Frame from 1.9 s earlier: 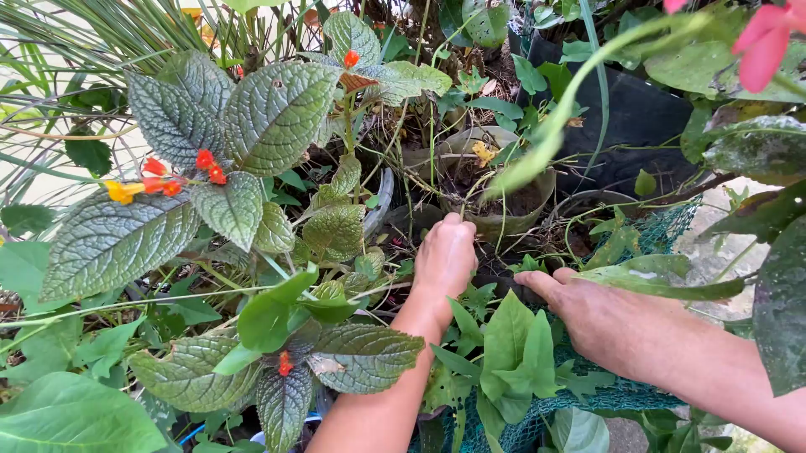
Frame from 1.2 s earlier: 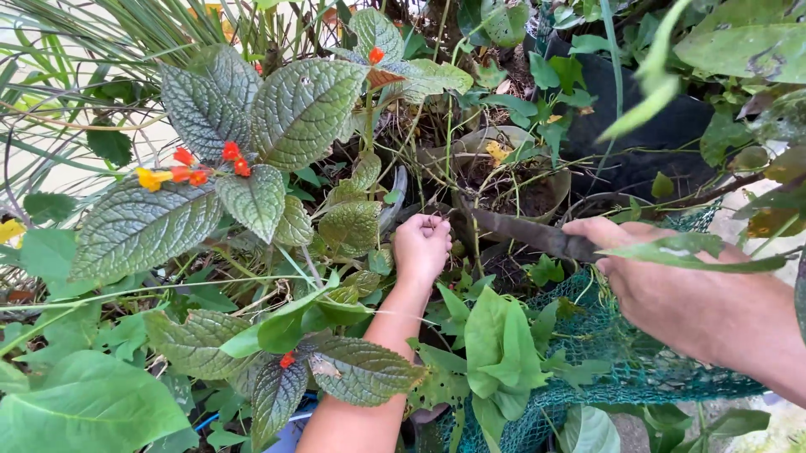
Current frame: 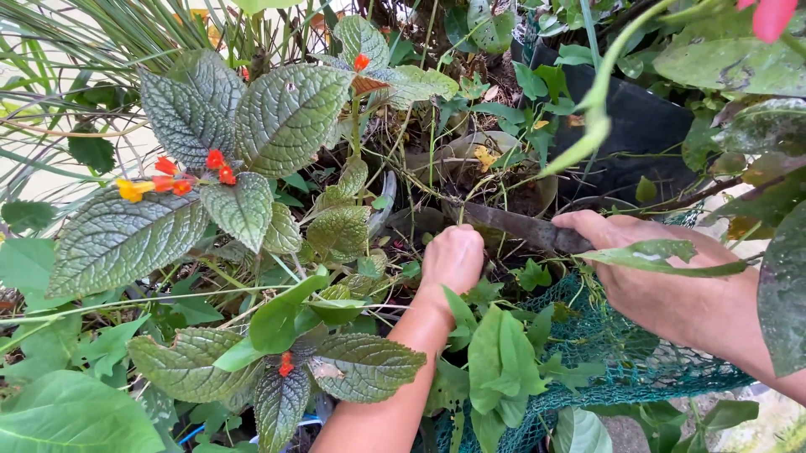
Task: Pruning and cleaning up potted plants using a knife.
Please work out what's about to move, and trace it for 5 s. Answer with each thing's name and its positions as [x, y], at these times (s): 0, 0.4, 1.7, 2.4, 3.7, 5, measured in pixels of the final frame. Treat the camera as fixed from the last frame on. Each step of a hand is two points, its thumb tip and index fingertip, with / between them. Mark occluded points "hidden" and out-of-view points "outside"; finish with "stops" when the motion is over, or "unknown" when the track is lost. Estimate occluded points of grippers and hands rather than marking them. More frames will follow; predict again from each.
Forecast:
dark metal knife with hollow handle: [531, 229] [526, 226] [542, 259] [458, 323] [485, 268] [576, 275]
short dry twig: hidden [459, 226] [449, 261] [433, 316] hidden hidden
left hand: [466, 246]/[468, 248] [473, 261]/[473, 260] [448, 260]/[452, 256] [416, 310]/[416, 303] outside [493, 196]/[497, 199]
right hand: [593, 258]/[560, 218] [587, 256]/[553, 212] [587, 272]/[561, 247] [484, 343]/[461, 301] [489, 280]/[472, 253] [617, 291]/[583, 246]

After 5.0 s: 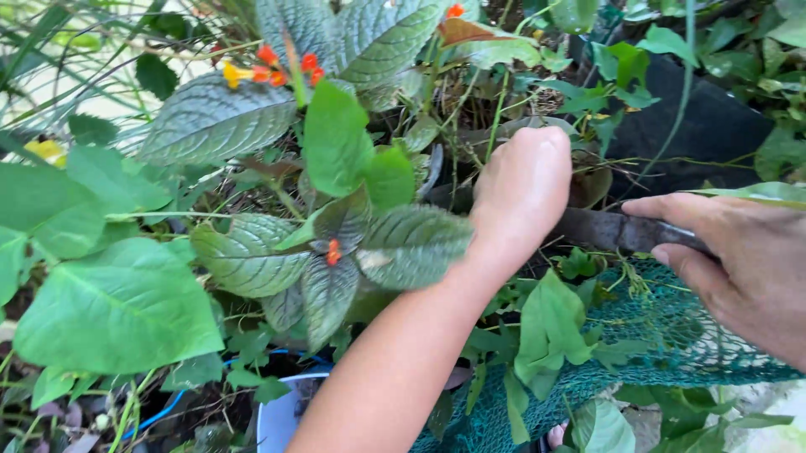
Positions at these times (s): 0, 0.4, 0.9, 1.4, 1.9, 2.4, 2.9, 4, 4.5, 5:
dark metal knife with hollow handle: [620, 232] [669, 232] [639, 278] [637, 300] [635, 287] [628, 284] [611, 238] [650, 267] [626, 243] [593, 233]
left hand: [548, 156]/[551, 162] [544, 182]/[554, 182] [553, 214]/[557, 214] [535, 225]/[537, 226] [571, 193]/[567, 191] [570, 123]/[542, 142] [563, 208]/[563, 192] [555, 230]/[557, 234] [534, 237]/[534, 237] [535, 280]/[533, 285]
right hand: [658, 247]/[630, 205] [719, 258]/[684, 230] [715, 284]/[694, 278] [742, 306]/[710, 302] [704, 293]/[670, 283] [720, 282]/[661, 284] [699, 252]/[643, 243] [737, 274]/[697, 268] [704, 262]/[678, 262] [690, 285]/[634, 237]

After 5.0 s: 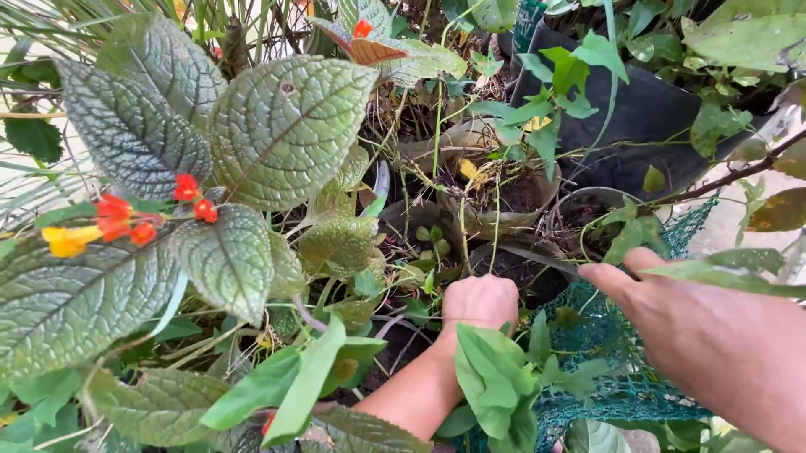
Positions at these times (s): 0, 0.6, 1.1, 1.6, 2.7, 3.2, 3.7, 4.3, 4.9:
dark metal knife with hollow handle: [557, 263] [560, 303] [545, 296] [544, 287] [547, 289] [575, 273] [563, 292] [541, 295] [358, 423]
long dry brown stem: hidden hidden hidden hidden hidden [538, 236] [539, 238] [482, 238] [153, 398]
left hand: [500, 309]/[499, 314] [510, 273]/[507, 270] [515, 277]/[497, 271] [514, 286]/[509, 274] [508, 274]/[508, 272] [510, 273]/[511, 269] [509, 282]/[498, 269] [464, 271]/[448, 270] outside
right hand: [670, 321]/[601, 262] [635, 358]/[582, 310] [639, 333]/[581, 309] [605, 313]/[553, 296] [636, 312]/[565, 296] [659, 296]/[592, 288] [672, 312]/[590, 296] [684, 322]/[573, 290] [469, 420]/[401, 393]

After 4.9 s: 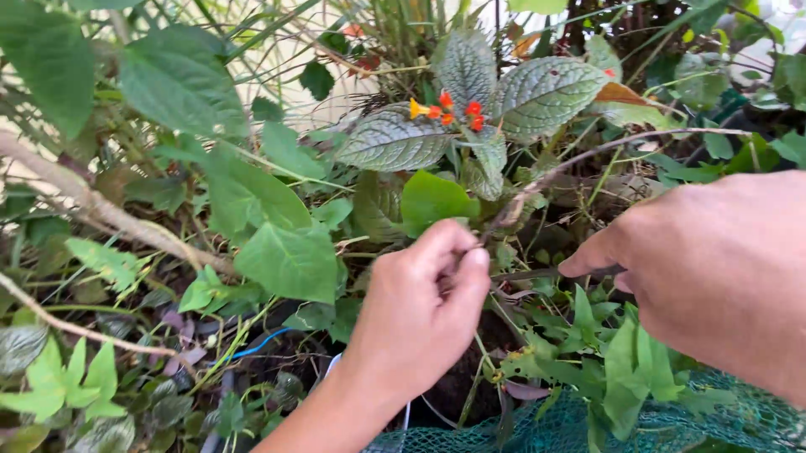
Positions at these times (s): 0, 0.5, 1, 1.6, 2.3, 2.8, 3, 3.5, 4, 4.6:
dark metal knife with hollow handle: [554, 273] [455, 315] [355, 356] [349, 360] [356, 335] [370, 327] [368, 326] [363, 340] [402, 341] [643, 309]
long dry brown stem: [573, 160] [355, 189] [291, 283] [319, 364] [325, 372] [331, 370] [320, 377] [332, 379] hidden hidden
left hand: [482, 256]/[474, 264] [268, 316]/[283, 331] [261, 343]/[270, 352] [306, 370]/[309, 368] [325, 378]/[309, 357] [331, 368]/[328, 362] [305, 382]/[305, 378] [306, 376]/[311, 375] [309, 373]/[311, 369] [532, 351]/[528, 313]

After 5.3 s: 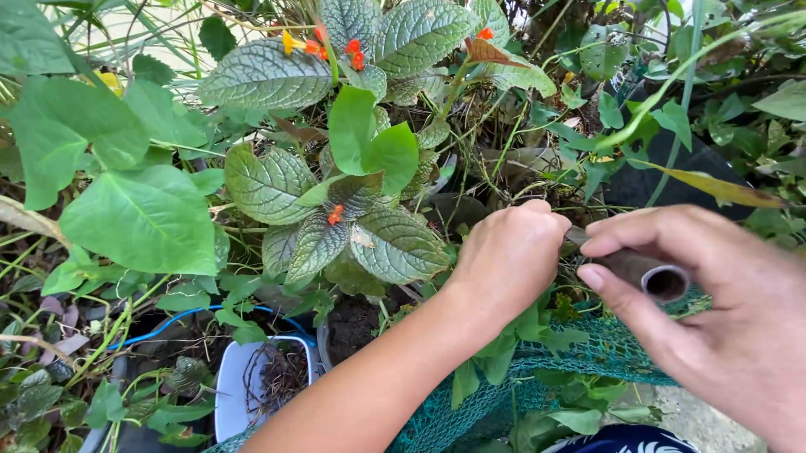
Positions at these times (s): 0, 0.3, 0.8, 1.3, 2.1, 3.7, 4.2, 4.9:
dark metal knife with hollow handle: [623, 262] [629, 297] [652, 363] [662, 385] [611, 372] [628, 260] hidden hidden
leafy green sweet potato vine: [510, 340] [516, 339] [562, 400] [510, 380] [496, 374] [517, 387] [509, 380] [515, 369]
left hand: [548, 235]/[555, 238] [539, 259]/[529, 261] [534, 374]/[527, 372] [574, 426]/[561, 405] [574, 415]/[565, 400] [552, 276]/[523, 278] [520, 249]/[507, 255] [521, 266]/[512, 247]
right hand: [593, 275]/[601, 242] [621, 301]/[626, 287] [648, 372]/[648, 364] [653, 388]/[661, 389] [621, 411]/[629, 410] [670, 322]/[669, 318] [694, 393]/[721, 384] [668, 379]/[643, 362]

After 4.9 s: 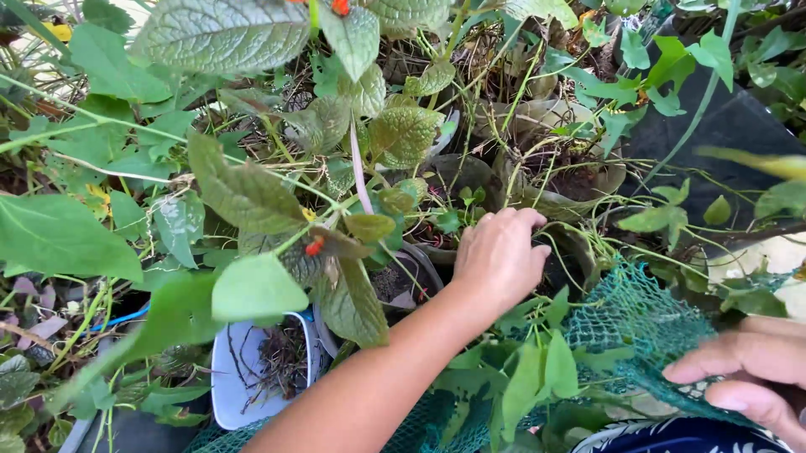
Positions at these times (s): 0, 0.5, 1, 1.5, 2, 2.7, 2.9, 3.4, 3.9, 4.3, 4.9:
dark metal knife with hollow handle: hidden [772, 401] [778, 330] [759, 333] [740, 417] [720, 371] [663, 329] [617, 285] [646, 277] [764, 312] [629, 337]
leafy green sweet potato vine: [535, 371] [576, 397] [591, 396] [567, 409] [544, 435] [576, 446] [568, 449] [530, 423] [532, 425] [531, 432] [519, 434]
left hand: [546, 255]/[536, 231] [539, 384]/[555, 338] [548, 401]/[554, 355] [593, 356]/[592, 351] [588, 359]/[573, 356] [586, 397]/[574, 385] [587, 388]/[574, 377] [539, 435]/[529, 315] [567, 364]/[535, 344] [548, 334]/[549, 320] [535, 334]/[528, 326]
right hand: [714, 391]/[682, 367] [681, 432]/[659, 335] [676, 432]/[667, 402] [658, 423]/[642, 387] [659, 419]/[644, 395] [640, 347]/[639, 319] [625, 332]/[587, 295] [605, 312]/[590, 303] [619, 284]/[584, 249] [671, 280]/[659, 248] [740, 428]/[663, 378]

